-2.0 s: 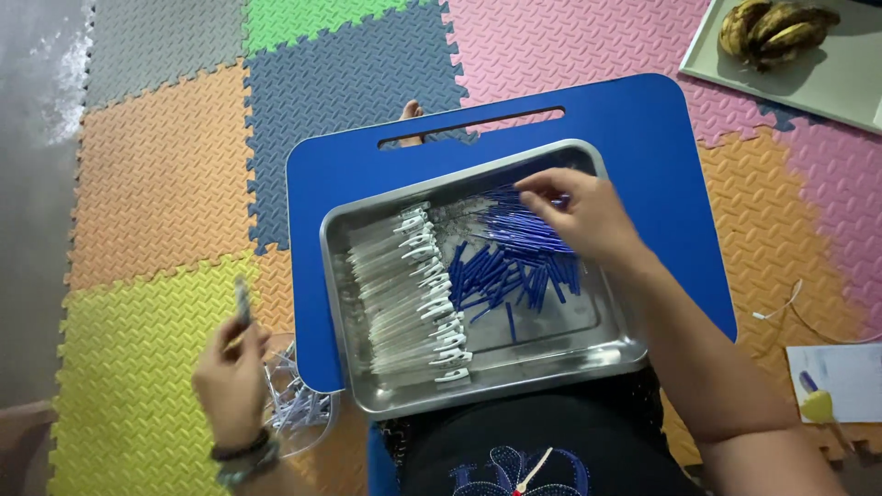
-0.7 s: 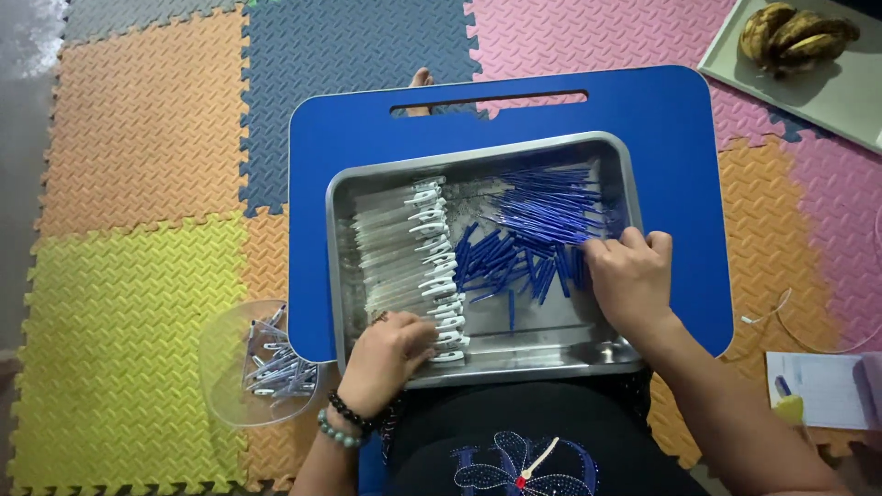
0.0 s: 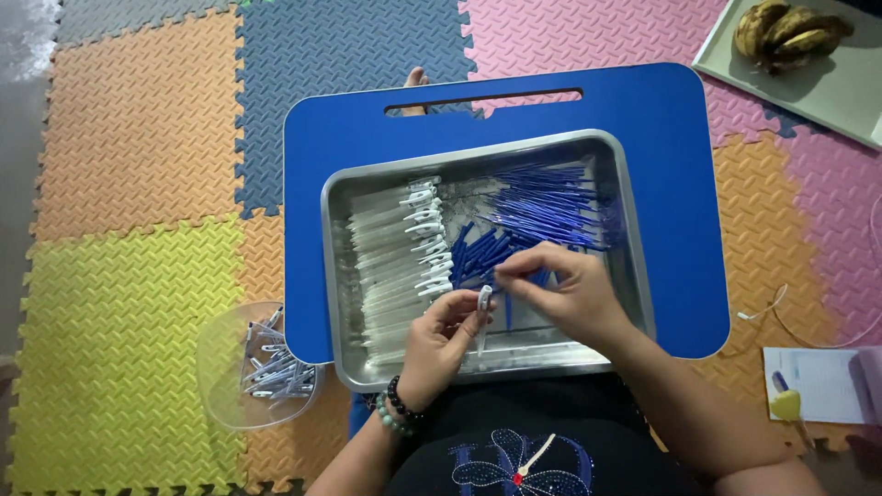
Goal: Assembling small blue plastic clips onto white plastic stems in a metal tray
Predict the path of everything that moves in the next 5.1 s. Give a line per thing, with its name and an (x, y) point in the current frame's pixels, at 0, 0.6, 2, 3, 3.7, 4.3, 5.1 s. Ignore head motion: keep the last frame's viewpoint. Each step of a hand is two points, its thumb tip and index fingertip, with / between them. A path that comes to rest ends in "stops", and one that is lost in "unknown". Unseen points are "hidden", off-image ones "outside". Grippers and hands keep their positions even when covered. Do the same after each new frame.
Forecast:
right hand: (500, 286)/(498, 272) (492, 298)/(490, 291) (537, 253)/(531, 246) (505, 270)/(499, 262) (492, 269)/(489, 242) (486, 262)/(479, 252) (490, 261)/(486, 256)

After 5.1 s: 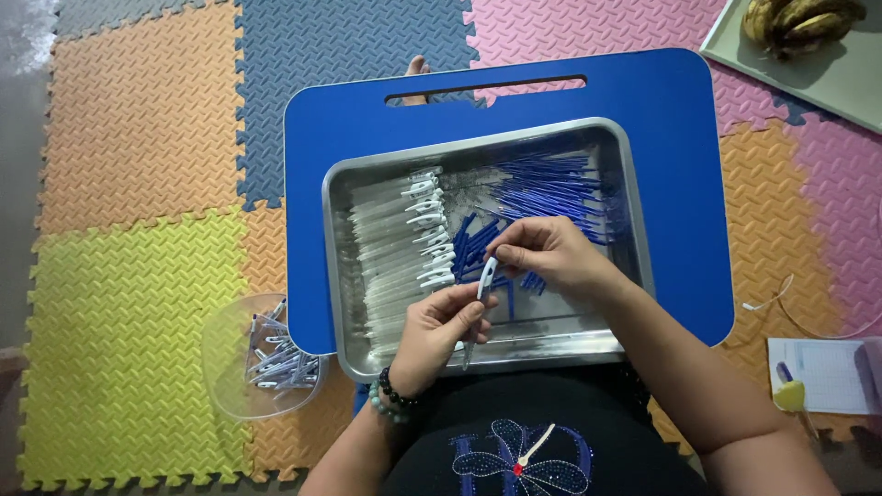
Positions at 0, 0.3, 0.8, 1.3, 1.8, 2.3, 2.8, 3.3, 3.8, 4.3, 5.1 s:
clear pen barrel with white clip: (481, 296) (477, 295) (225, 340) hidden hidden hidden hidden hidden hidden hidden hidden
clear pen barrel with white clip: hidden hidden hidden hidden hidden (417, 257) (456, 217) (452, 230) (439, 224) (446, 230) (446, 229)
left hand: (479, 303)/(483, 283) (475, 303)/(479, 281) (227, 353)/(223, 346) (408, 298)/(410, 284) (422, 303)/(419, 285) (411, 273)/(418, 254) (479, 222)/(476, 216) (472, 228)/(470, 228) (461, 223)/(459, 228) (465, 229)/(465, 229) (462, 224)/(465, 233)
right hand: (493, 251)/(489, 247) (491, 253)/(485, 250) (478, 214)/(489, 211) (487, 216)/(490, 214) (492, 194)/(492, 184) (498, 189)/(496, 177) (482, 221)/(483, 211) (478, 242)/(476, 235) (467, 253)/(468, 232) (469, 231)/(469, 224) (469, 235)/(471, 228)

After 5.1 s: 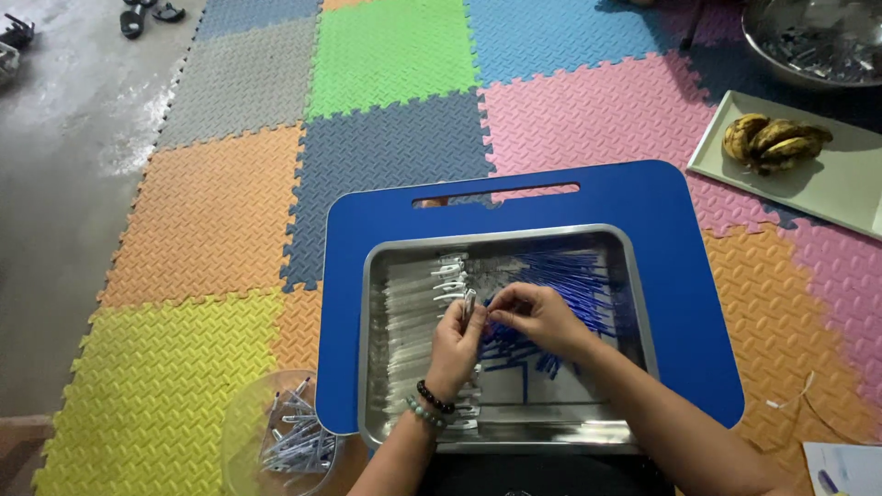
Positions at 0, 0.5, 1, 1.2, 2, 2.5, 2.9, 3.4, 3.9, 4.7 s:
clear pen barrel with white clip: (466, 311) (468, 309) (474, 303) (462, 287) (496, 426) (506, 359) (505, 344) (506, 348) (511, 351) (502, 352)
left hand: (480, 308)/(483, 317) (482, 304)/(484, 319) (499, 304)/(499, 319) (486, 292)/(476, 280) (514, 440)/(500, 436) (511, 363)/(518, 365) (509, 350)/(509, 319) (512, 359)/(511, 328) (518, 358)/(514, 332) (507, 350)/(501, 316)
right hand: (487, 318)/(488, 311) (488, 318)/(492, 314) (503, 292)/(504, 286) (507, 279)/(510, 274) (596, 271)/(598, 268) (570, 268)/(572, 265) (514, 315)/(512, 306) (514, 319)/(513, 311) (520, 331)/(522, 333) (568, 317)/(571, 312)

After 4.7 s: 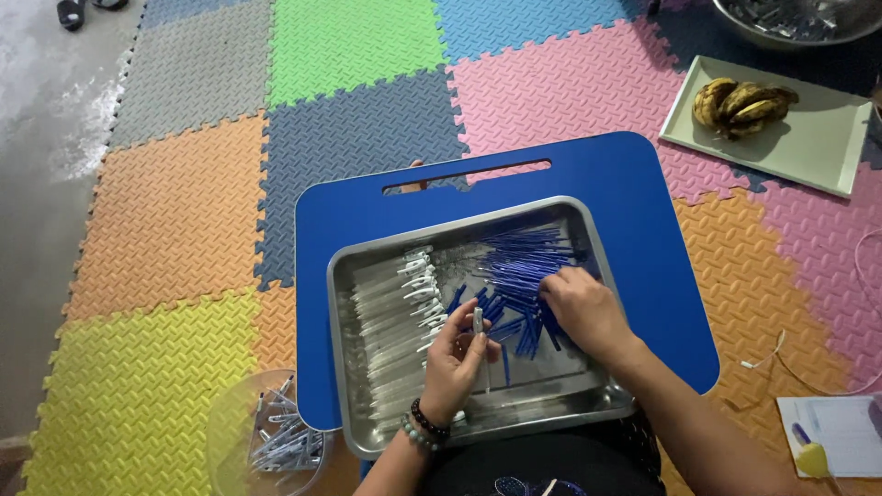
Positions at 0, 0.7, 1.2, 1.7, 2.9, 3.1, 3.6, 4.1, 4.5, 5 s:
clear pen barrel with white clip: (480, 338) (486, 347) (478, 333) (486, 337) (488, 336) (489, 331) (489, 331) (486, 330) (280, 348) hidden
thin blue ink refill: (540, 289) (512, 298) hidden hidden hidden hidden hidden hidden hidden hidden
left hand: (484, 335)/(477, 302) (488, 344)/(486, 310) (481, 335)/(467, 296) (488, 338)/(483, 310) (492, 341)/(486, 308) (495, 347)/(495, 320) (494, 347)/(495, 326) (491, 343)/(492, 322) (298, 368)/(284, 344) (324, 367)/(323, 353)
right hand: (545, 297)/(548, 291) (549, 274)/(529, 278) (534, 309)/(520, 316) (518, 301)/(515, 294) (487, 292)/(486, 280) (495, 280)/(491, 277) (488, 290)/(491, 296) (490, 290)/(491, 296) (491, 271)/(492, 270) (477, 288)/(485, 287)

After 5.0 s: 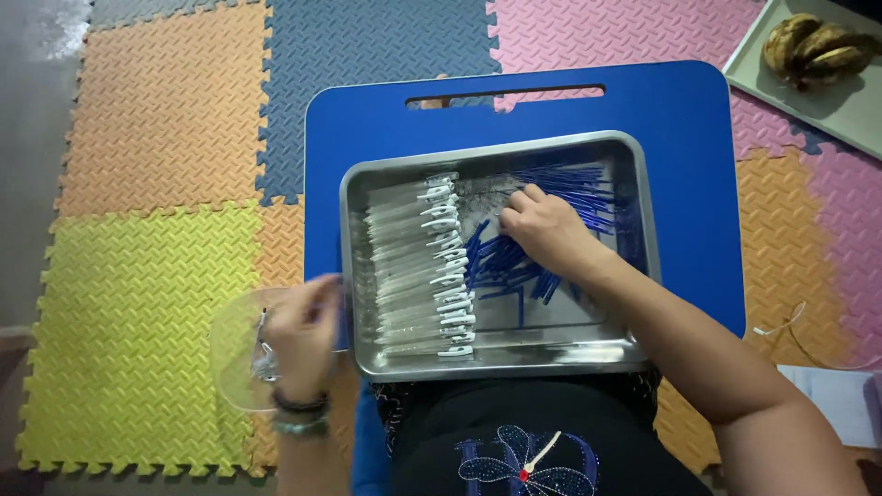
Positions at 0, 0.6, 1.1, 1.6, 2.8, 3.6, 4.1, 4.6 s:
clear pen barrel with white clip: hidden (428, 283) (460, 272) (488, 272) (485, 259) (500, 270) (507, 276) (496, 272)
thin blue ink refill: hidden hidden hidden hidden (559, 224) (548, 203) (536, 213) hidden
left hand: (335, 291)/(334, 277) (419, 297)/(418, 278) (457, 284)/(467, 273) (488, 288)/(495, 268) (493, 284)/(482, 221) (502, 297)/(495, 232) (501, 301)/(510, 240) (498, 293)/(491, 233)
right hand: (502, 224)/(512, 224) (510, 207)/(503, 193) (471, 238)/(472, 220) (505, 252)/(493, 245) (567, 224)/(572, 214) (558, 186)/(549, 171) (546, 187)/(538, 169) (590, 251)/(594, 245)

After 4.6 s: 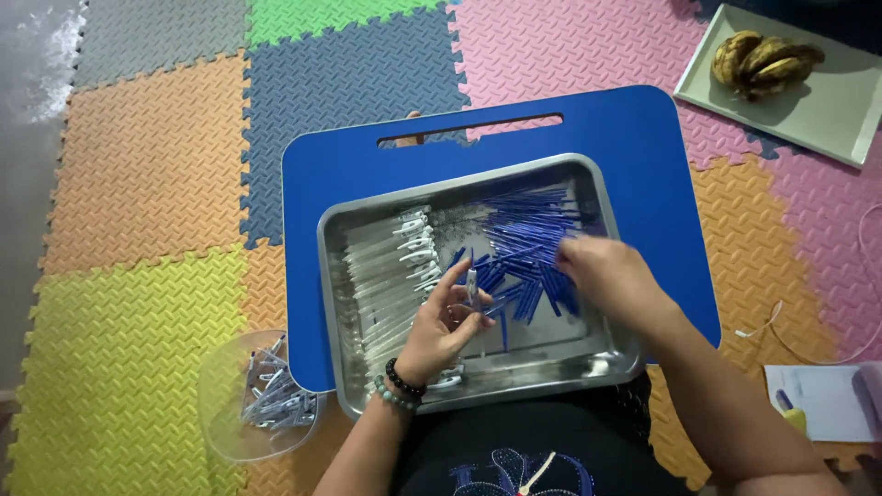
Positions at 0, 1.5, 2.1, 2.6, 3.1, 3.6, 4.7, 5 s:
clear pen barrel with white clip: (473, 298) (484, 311) stops
left hand: (476, 318)/(464, 260) (485, 328)/(483, 272) (493, 330)/(492, 283) (492, 324)/(492, 281) (488, 321)/(488, 280) stops
right hand: (563, 269)/(566, 263) (488, 251)/(482, 237) (487, 254)/(488, 239) (485, 256)/(485, 247) (486, 250)/(482, 248) (478, 263)/(474, 265) (482, 264)/(482, 267) (482, 265)/(482, 269)

